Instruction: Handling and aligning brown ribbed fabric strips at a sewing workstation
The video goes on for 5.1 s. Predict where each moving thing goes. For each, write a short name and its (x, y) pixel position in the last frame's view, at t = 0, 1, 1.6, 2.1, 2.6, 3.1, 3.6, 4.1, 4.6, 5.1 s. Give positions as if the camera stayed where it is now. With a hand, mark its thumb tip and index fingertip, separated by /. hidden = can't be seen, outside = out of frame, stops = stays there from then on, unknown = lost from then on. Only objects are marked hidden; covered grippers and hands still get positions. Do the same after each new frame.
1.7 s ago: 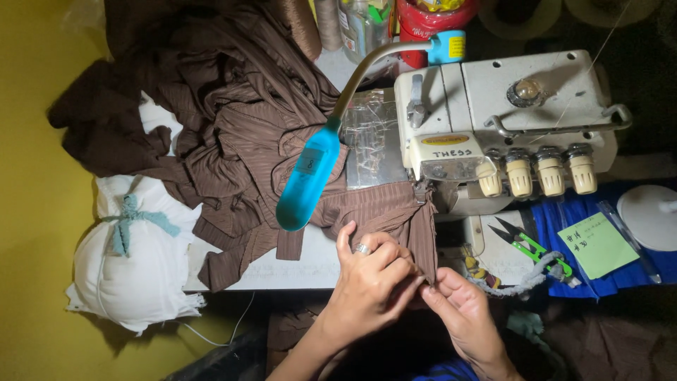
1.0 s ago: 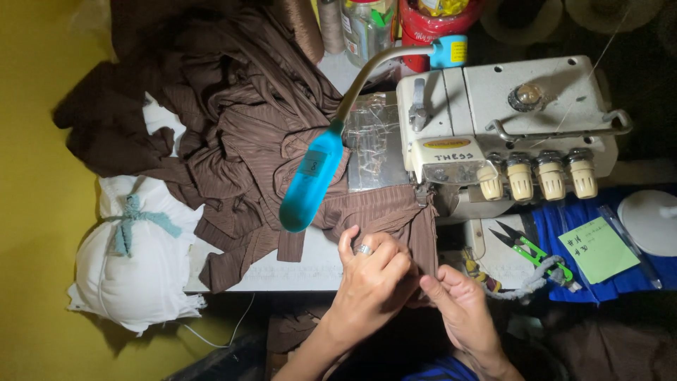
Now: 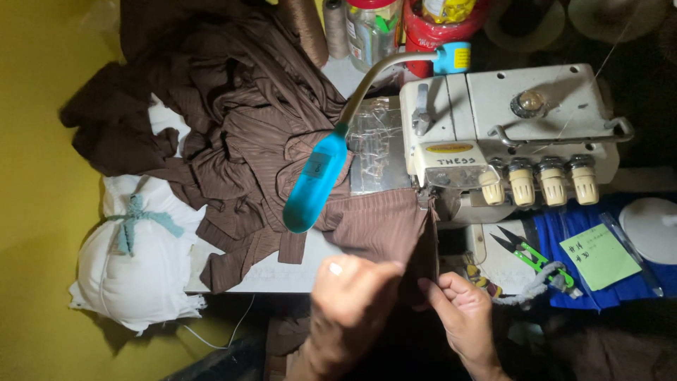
brown ribbed fabric garment: (379, 225) (381, 225) (378, 184) (374, 159) (380, 190) (374, 208) (381, 204) (381, 207) (381, 208) (376, 174)
left hand: (392, 277)/(397, 266) (415, 303)/(420, 292) (413, 243)/(421, 227) (407, 210)/(412, 183) (396, 200)/(386, 178) (424, 258)/(430, 209) (419, 267)/(436, 228) (422, 265)/(439, 249) (401, 273)/(421, 260) (387, 229)/(406, 227)
right hand: (425, 285)/(427, 292) (427, 288)/(431, 303) (431, 224)/(432, 251) (438, 234)/(429, 258) (412, 309)/(418, 315) (428, 273)/(439, 255) (446, 286)/(459, 260) (476, 284)/(476, 299) (465, 304)/(471, 315) (440, 297)/(455, 301)

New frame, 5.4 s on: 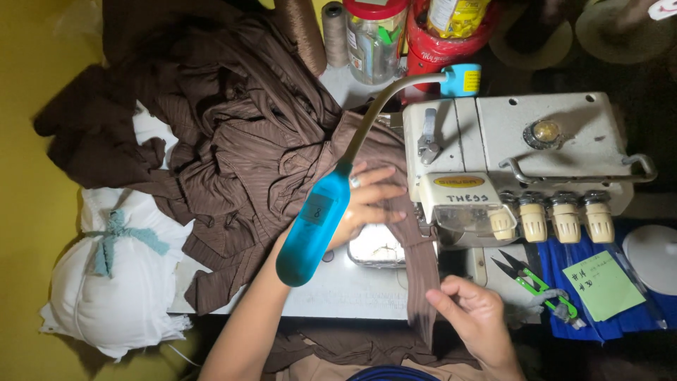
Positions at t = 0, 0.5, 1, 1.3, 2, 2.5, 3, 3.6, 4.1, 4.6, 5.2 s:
brown ribbed fabric garment: (376, 153) (378, 161) (375, 168) (379, 169) (378, 139) (368, 155) (365, 169) (373, 155) (377, 160) (375, 156) (376, 152)
left hand: (372, 208)/(400, 219) (375, 252)/(385, 227) (384, 337)/(392, 312) (425, 298)/(425, 266) (407, 206)/(391, 177) (421, 379)/(416, 355) (399, 362)/(400, 359) (408, 376)/(407, 374) outside outside (436, 358)/(438, 324)
right hand: (432, 295)/(438, 307) (430, 294)/(426, 295) outside (417, 375)/outside (427, 287)/(428, 296) (427, 342)/(420, 342) (442, 330)/(430, 327) (448, 321)/(439, 301) (444, 355)/(401, 346) outside/(412, 372) (430, 371)/(439, 349)

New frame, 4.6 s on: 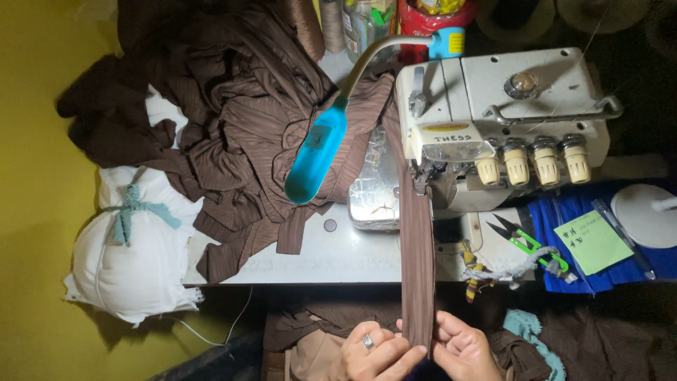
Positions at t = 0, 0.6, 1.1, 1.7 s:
left hand: (411, 348)/(421, 347) (422, 279)/(423, 250) (414, 233)/(408, 203) (408, 187)/(392, 144)
right hand: (419, 339)/(407, 319) (424, 316)/(431, 293) (416, 255)/(421, 227) (431, 220)/(428, 202)

